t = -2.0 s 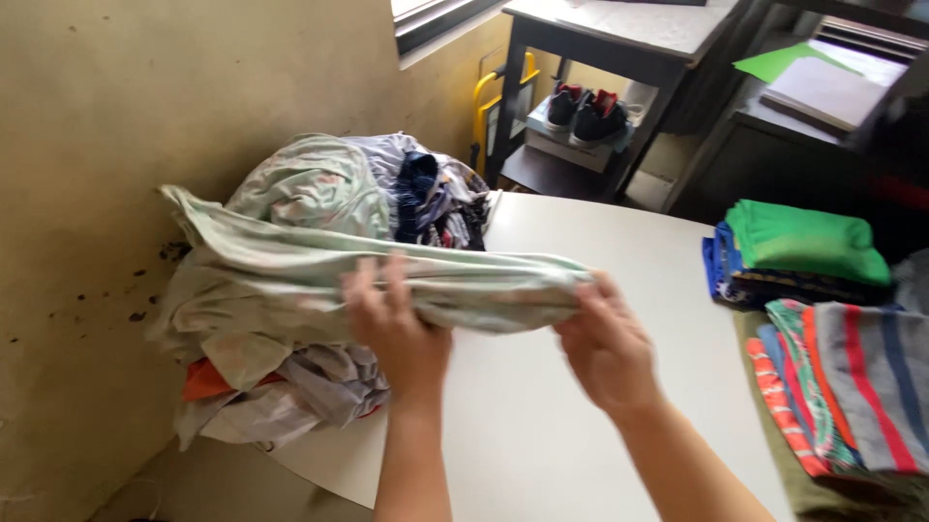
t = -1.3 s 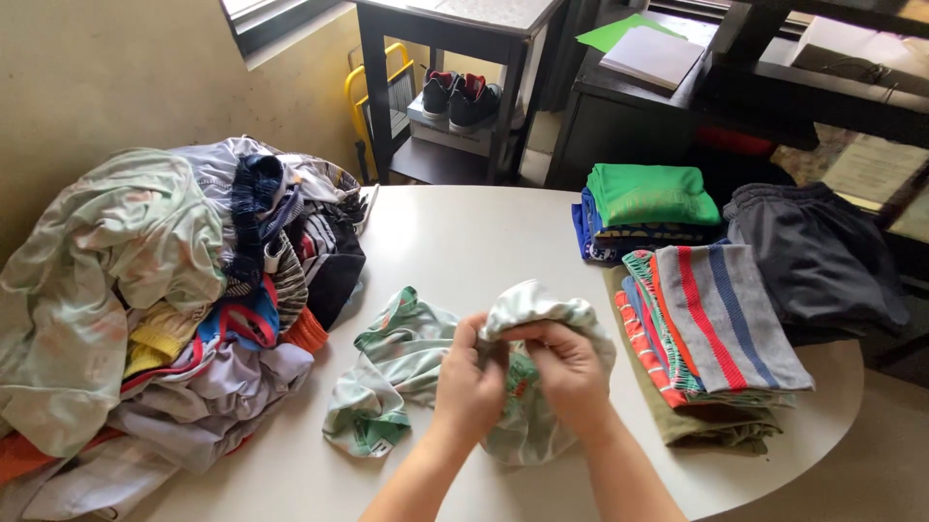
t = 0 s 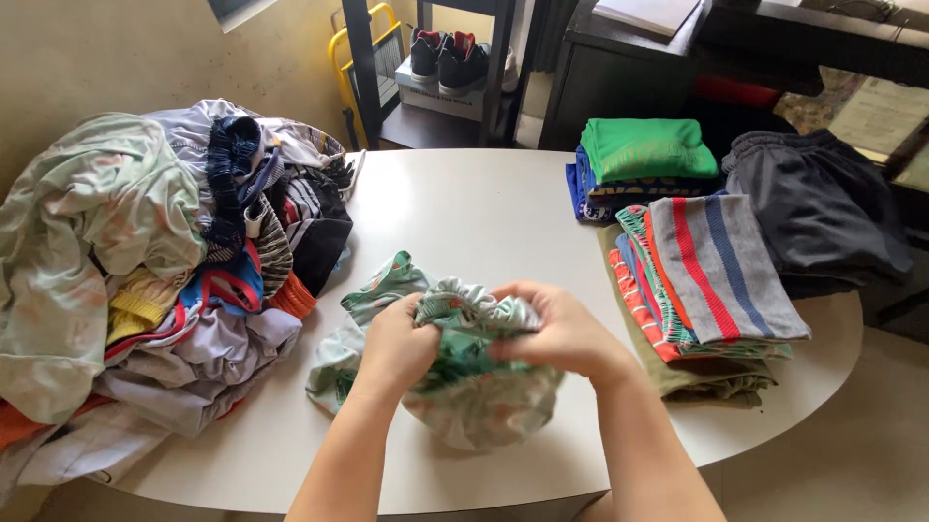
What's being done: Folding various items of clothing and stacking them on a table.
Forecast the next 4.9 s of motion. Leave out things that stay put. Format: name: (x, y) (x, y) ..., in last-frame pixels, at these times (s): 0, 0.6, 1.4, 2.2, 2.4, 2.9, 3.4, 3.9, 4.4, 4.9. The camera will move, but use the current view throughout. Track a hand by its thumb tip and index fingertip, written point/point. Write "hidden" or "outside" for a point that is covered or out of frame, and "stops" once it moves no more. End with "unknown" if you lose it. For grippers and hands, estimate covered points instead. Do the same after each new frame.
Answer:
mint green printed pajama pants: (462, 362) (463, 365) (449, 361) (457, 356) (460, 364) (459, 353) (450, 326) (445, 338) (446, 309) (483, 338)
left hand: (430, 325)/(436, 298) (486, 346)/(492, 342) (429, 313)/(425, 296) (470, 345)/(486, 320) (483, 362)/(488, 317) (401, 308)/(455, 284) (414, 339)/(416, 324) (422, 326)/(424, 299) (334, 275)/(369, 253) (433, 345)/(435, 333)
right hand: (496, 349)/(483, 309) (511, 299)/(507, 276) (497, 328)/(489, 294) (505, 296)/(508, 280) (502, 294)/(487, 296) (513, 301)/(488, 277) (607, 244)/(598, 248) (522, 293)/(504, 280) (579, 267)/(559, 261) (576, 262)/(570, 245)

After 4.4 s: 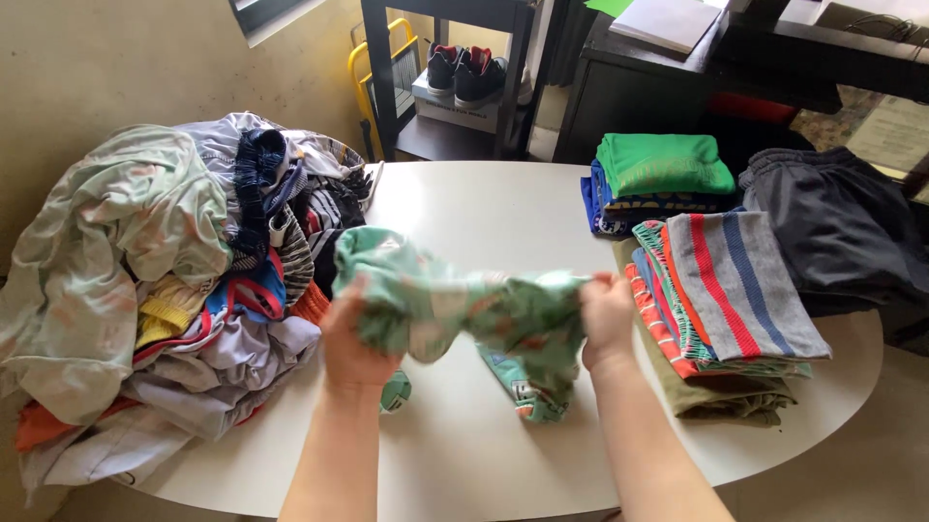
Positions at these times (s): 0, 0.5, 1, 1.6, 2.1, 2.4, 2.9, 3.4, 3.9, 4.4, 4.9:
mint green printed pajama pants: (464, 312) (502, 341) (500, 359) (506, 356) (501, 351) (498, 353) (504, 348) (497, 346) (487, 350) (479, 360) (468, 338)
left hand: (359, 276)/(392, 256) (452, 347)/(453, 336) (469, 377)/(473, 333) (453, 345)/(464, 318) (474, 343)/(473, 302) (447, 319)/(441, 310) (485, 343)/(483, 300) (488, 370)/(495, 319) (442, 298)/(470, 296) (426, 284)/(486, 287) (355, 276)/(351, 311)
right hand: (595, 274)/(575, 268) (594, 269)/(587, 252) (510, 321)/(512, 291) (550, 282)/(543, 268) (525, 301)/(538, 290) (524, 305)/(506, 283) (535, 284)/(525, 272) (517, 303)/(529, 284) (507, 322)/(498, 296) (514, 300)/(517, 286) (637, 266)/(606, 270)

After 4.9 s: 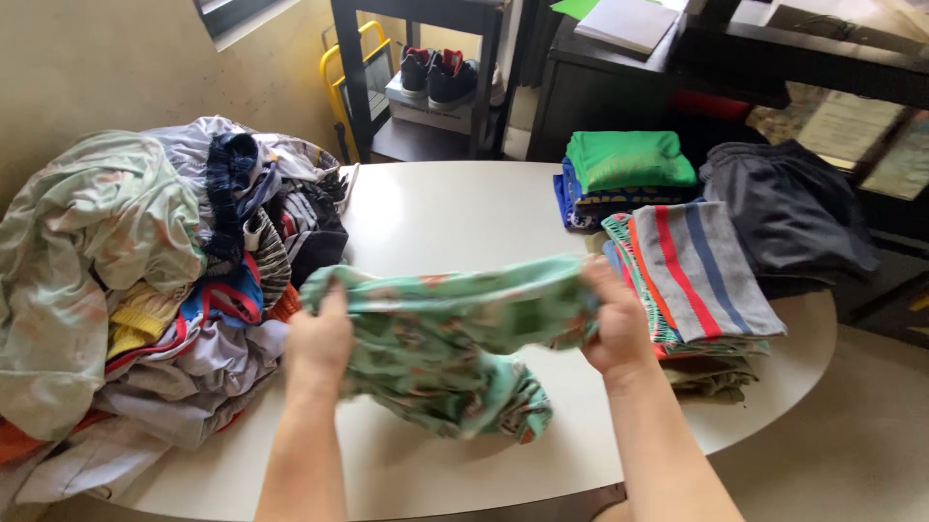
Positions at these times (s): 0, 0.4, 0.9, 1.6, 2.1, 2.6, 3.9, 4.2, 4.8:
mint green printed pajama pants: (450, 336) (448, 374) outside outside outside outside outside outside outside
left hand: (337, 281)/(335, 316) (406, 303)/(416, 289) outside outside outside outside outside outside outside
right hand: (606, 261)/(578, 266) (494, 426)/(497, 408) outside outside outside outside outside outside outside

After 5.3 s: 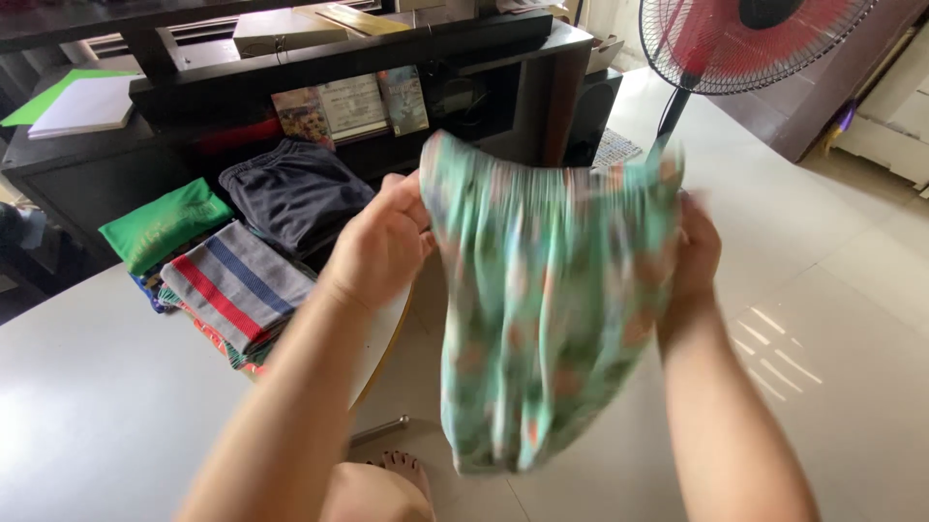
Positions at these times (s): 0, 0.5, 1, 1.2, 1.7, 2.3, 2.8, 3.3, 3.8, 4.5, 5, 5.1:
mint green printed pajama pants: (549, 297) (515, 367) (498, 242) (478, 273) (230, 314) outside outside outside outside (94, 495) (86, 504) (66, 498)
left hand: (439, 233)/(469, 226) (502, 313)/(508, 302) (438, 233)/(390, 159) (399, 229)/(399, 196) (102, 283)/(55, 222) outside outside (84, 509)/(8, 515) outside outside outside outside
right hand: (663, 279)/(601, 270) (586, 309)/(568, 299) (562, 229)/(571, 186) (548, 187)/(588, 169) (336, 225)/(329, 197) outside outside (148, 437)/(136, 409) (112, 457)/(106, 419) (201, 397)/(188, 391) (204, 451)/(170, 465) (159, 452)/(146, 453)

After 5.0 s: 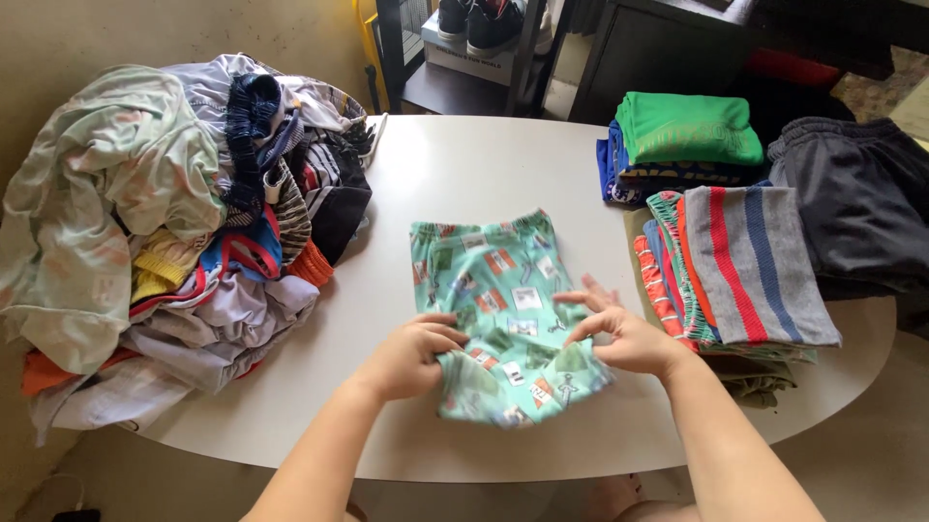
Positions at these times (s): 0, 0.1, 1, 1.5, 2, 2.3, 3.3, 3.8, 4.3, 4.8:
mint green printed pajama pants: (505, 319) (503, 305) (488, 288) (487, 304) (490, 303) (489, 304) (496, 280) (496, 299) (658, 248) (760, 263)
left hand: (438, 362)/(465, 353) (445, 344)/(459, 340) (430, 292)/(420, 302) (462, 289)/(465, 271) (506, 312)/(481, 260) (488, 306)/(480, 261) (443, 248)/(413, 239) (469, 289)/(467, 253) (635, 267)/(620, 200) (750, 249)/(749, 180)
right hand: (588, 356)/(567, 346) (577, 334)/(566, 325) (555, 269)/(558, 269) (543, 270)/(557, 279) (541, 259)/(551, 254) (483, 298)/(491, 260) (518, 277)/(500, 272) (537, 286)/(530, 273) (717, 246)/(715, 216) (820, 216)/(819, 195)

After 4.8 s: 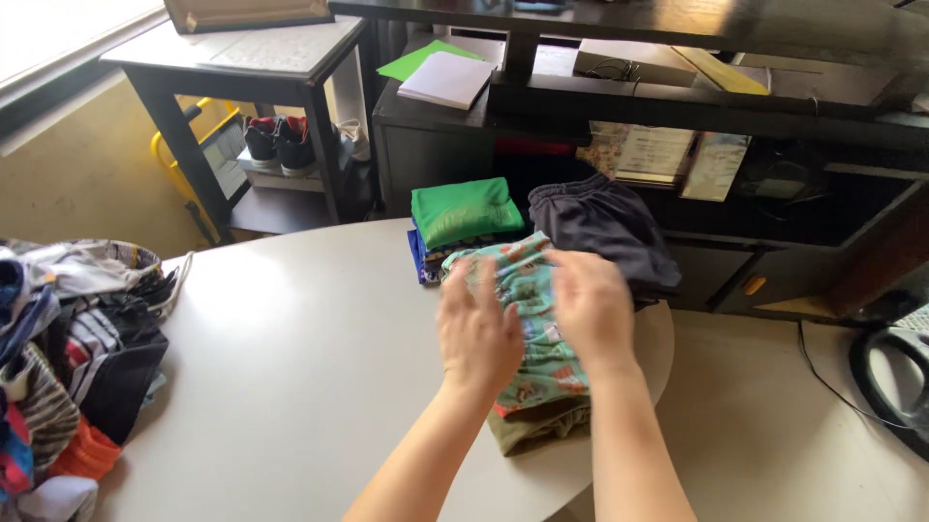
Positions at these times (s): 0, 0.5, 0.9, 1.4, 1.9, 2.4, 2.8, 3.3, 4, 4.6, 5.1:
mint green printed pajama shirt: outside outside outside outside outside outside (240, 479) (300, 414) (255, 392) (246, 417) (260, 441)
left hand: (512, 310)/(486, 257) (524, 377)/(487, 284) (334, 378)/(329, 350) outside outside (203, 413)/(204, 387) (277, 497)/(272, 442) (212, 404)/(207, 384) (219, 442)/(206, 404) (303, 418)/(320, 422) (196, 393)/(218, 385)
right hand: (555, 268)/(549, 251) (508, 289)/(504, 259) (353, 348)/(356, 322) outside outside (282, 356)/(274, 336) (389, 399)/(367, 385) (388, 328)/(371, 324) (375, 355)/(373, 363) (349, 385)/(341, 369) (363, 378)/(361, 377)

